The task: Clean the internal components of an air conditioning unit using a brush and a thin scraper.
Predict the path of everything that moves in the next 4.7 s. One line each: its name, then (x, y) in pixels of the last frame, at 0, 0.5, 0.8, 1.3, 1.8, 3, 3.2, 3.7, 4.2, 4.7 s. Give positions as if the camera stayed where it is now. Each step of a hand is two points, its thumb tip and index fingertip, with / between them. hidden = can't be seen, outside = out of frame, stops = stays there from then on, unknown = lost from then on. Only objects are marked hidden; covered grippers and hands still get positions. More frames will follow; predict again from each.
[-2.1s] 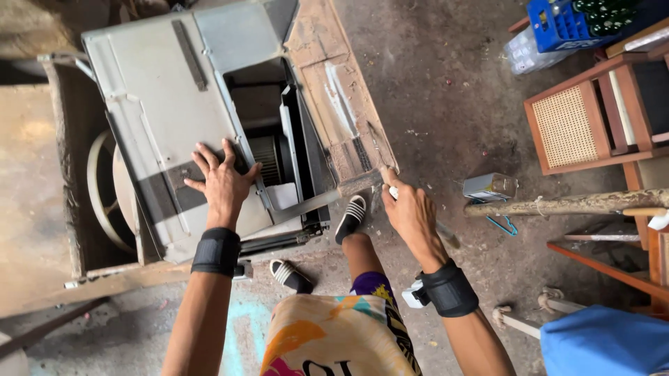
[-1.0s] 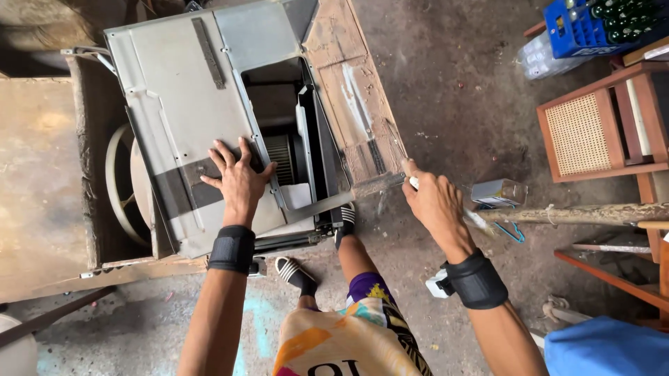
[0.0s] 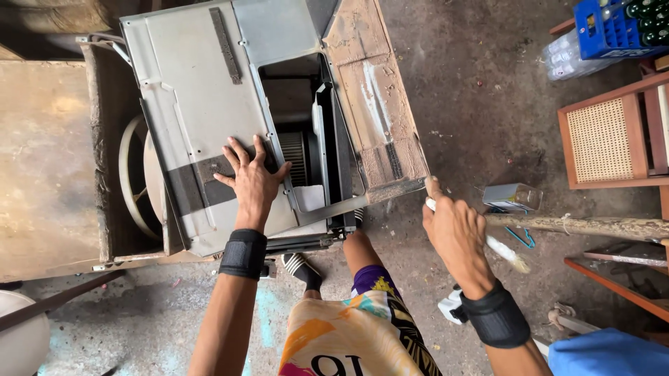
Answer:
white paintbrush: (488, 240) (492, 243) (483, 205) (470, 157) (478, 175) (485, 186) (474, 167) (468, 172) (482, 198) (474, 171)
thin wooden-handled scraper: (431, 180) (431, 178) (422, 147) (411, 107) (417, 124) (421, 133) (415, 115) (415, 120) (423, 141) (418, 117)
right hand: (426, 208)/(436, 179) (427, 210)/(436, 178) (422, 176)/(430, 150) (410, 136)/(417, 111) (419, 150)/(422, 131) (420, 159)/(428, 136) (411, 145)/(420, 121) (409, 156)/(418, 126) (418, 174)/(429, 144) (413, 148)/(423, 118)

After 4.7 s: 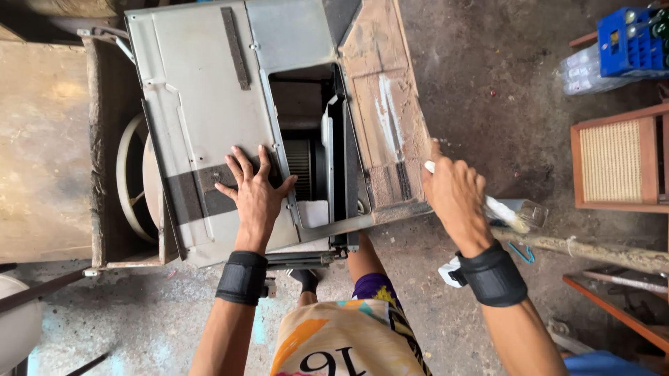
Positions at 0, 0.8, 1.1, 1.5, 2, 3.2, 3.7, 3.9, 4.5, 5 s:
white paintbrush: (488, 203) (492, 188) (484, 178) (481, 181) (478, 175) (472, 177) (476, 174) (475, 177) (469, 185) (471, 182)
thin wooden-handled scraper: (433, 140) (429, 130) (427, 118) (423, 123) (418, 117) (417, 120) (419, 116) (416, 121) (408, 128) (411, 127)
right hand: (425, 172)/(437, 141) (426, 150)/(433, 126) (422, 146)/(430, 121) (418, 149)/(427, 126) (415, 148)/(423, 124) (412, 147)/(422, 124) (415, 145)/(423, 120) (413, 149)/(418, 125) (406, 154)/(415, 131) (405, 147)/(416, 130)

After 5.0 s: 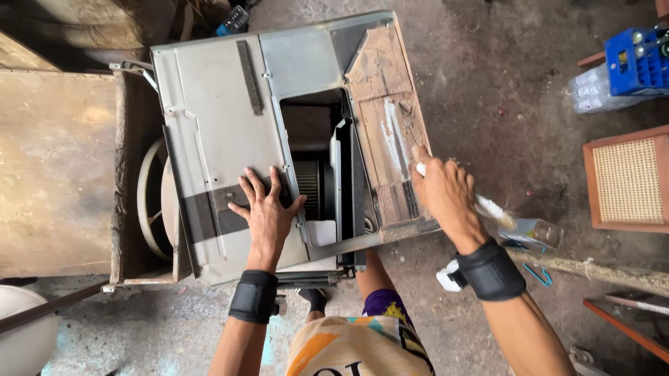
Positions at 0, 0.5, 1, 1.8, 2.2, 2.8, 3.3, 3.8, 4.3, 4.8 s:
white paintbrush: (478, 201) (471, 188) (458, 196) (449, 205) (453, 198) (460, 200) (454, 200) (448, 203) (485, 191) (442, 201)
thin wooden-handled scraper: (417, 146) (412, 135) (402, 141) (396, 147) (401, 140) (397, 146) (403, 140) (385, 149) (427, 140) (394, 141)
right hand: (411, 166)/(422, 149) (409, 166)/(418, 142) (398, 170)/(408, 146) (392, 177)/(401, 151) (399, 173)/(408, 147) (399, 167)/(404, 155) (403, 165)/(411, 162) (386, 170)/(393, 156) (426, 162)/(431, 146) (383, 168)/(395, 156)

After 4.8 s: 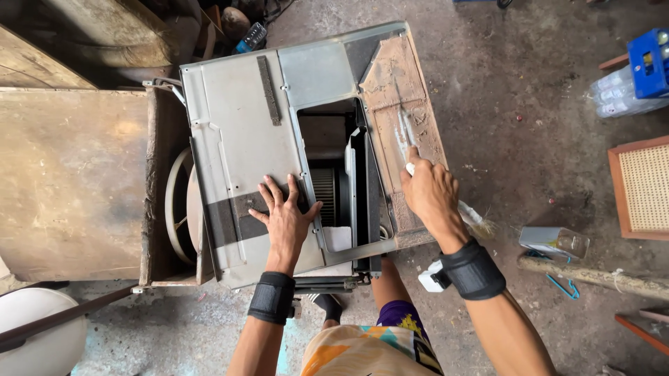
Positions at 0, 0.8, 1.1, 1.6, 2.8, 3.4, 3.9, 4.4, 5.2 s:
grey metal air conditioner panel: (311, 153) (311, 154) (309, 155) (316, 162) (311, 155) (319, 158) (319, 153) (316, 162) (341, 140)
white paintbrush: (460, 207) (542, 225) (589, 256) (428, 231) (440, 143) (417, 119) (422, 103) (420, 119) (448, 129)
thin wooden-handled scraper: (411, 147) (457, 170) (474, 212) (399, 198) (237, 212) (212, 217) (194, 189) (194, 184) (233, 157)
left hand: (323, 205)/(289, 177) (323, 204)/(289, 175) (322, 203)/(288, 175) (310, 203)/(287, 181) (270, 233)/(236, 225) (231, 217)/(209, 224) (204, 193)/(192, 195) (207, 180)/(199, 199) (252, 158)/(235, 171)
right hand: (400, 173)/(413, 162) (461, 182)/(471, 179) (481, 224)/(494, 220) (407, 227)/(414, 193) (428, 138)/(435, 139) (422, 123)/(422, 115) (424, 108)/(429, 100) (427, 126)/(429, 117) (447, 132)/(451, 126)

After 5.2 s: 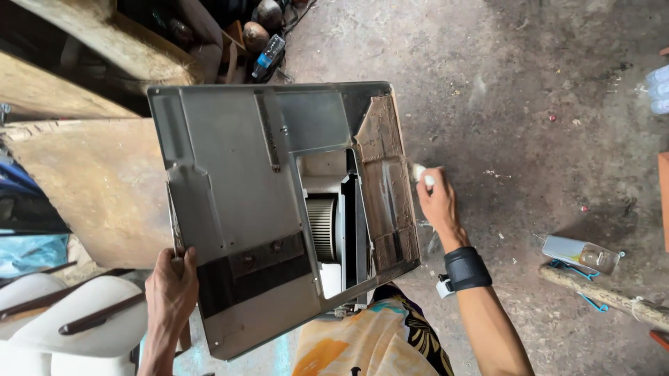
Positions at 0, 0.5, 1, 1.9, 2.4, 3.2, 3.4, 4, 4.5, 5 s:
white paintbrush: (421, 174) (429, 180) (423, 203) (431, 222) (429, 209) (429, 155) (420, 176) (434, 157) (414, 178) (414, 181)
thin wooden-handled scraper: (178, 249) (184, 251) (180, 252) (184, 259) (185, 265) (182, 260) stops
left hand: (193, 249)/(184, 256) (199, 251)/(191, 260) (193, 256)/(188, 270) (198, 256)/(191, 265) (201, 259)/(196, 272) (198, 254)/(192, 269) stops
right hand: (420, 177)/(425, 171) (422, 181)/(426, 177) (425, 208)/(428, 202) (429, 224)/(431, 218) (427, 205)/(430, 203) (434, 159)/(437, 154) (422, 167)/(424, 165) (435, 164)/(438, 161) (430, 173)/(431, 171) (433, 172)/(437, 171)

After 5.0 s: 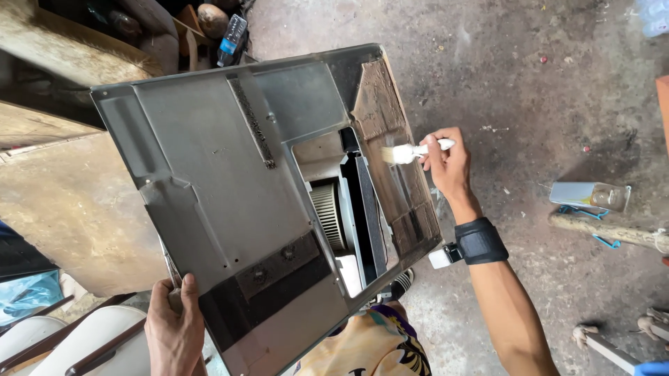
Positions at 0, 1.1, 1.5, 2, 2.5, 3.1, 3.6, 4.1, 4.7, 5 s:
grey metal air conditioner panel: (283, 195) (285, 202) (279, 198) (271, 200) (280, 194) (283, 207) (281, 210) (277, 210) (268, 212) (270, 217)
white paintbrush: (415, 151) (419, 124) (423, 188) (430, 185) (452, 222) (487, 262) (474, 254) (456, 232) (445, 245) (424, 178)
thin wooden-handled scraper: (175, 286) (175, 287) (172, 287) (168, 290) (175, 276) (181, 288) (184, 295) (185, 292) (178, 294) (177, 299)
left hand: (190, 277)/(187, 291) (190, 280)/(189, 295) (187, 279)/(187, 294) (183, 279)/(182, 295) (184, 270)/(189, 284) (191, 278)/(190, 300) (195, 284)/(196, 298) (196, 285)/(196, 295) (190, 288)/(192, 298) (188, 292)/(192, 303)
right hand: (435, 139)/(439, 136) (427, 134)/(431, 128) (421, 161)/(426, 159) (432, 174)/(442, 164) (457, 217)/(464, 213) (490, 263)/(498, 255) (478, 262)/(480, 252) (459, 241)/(459, 231) (450, 248)/(444, 243) (428, 186)/(429, 176)

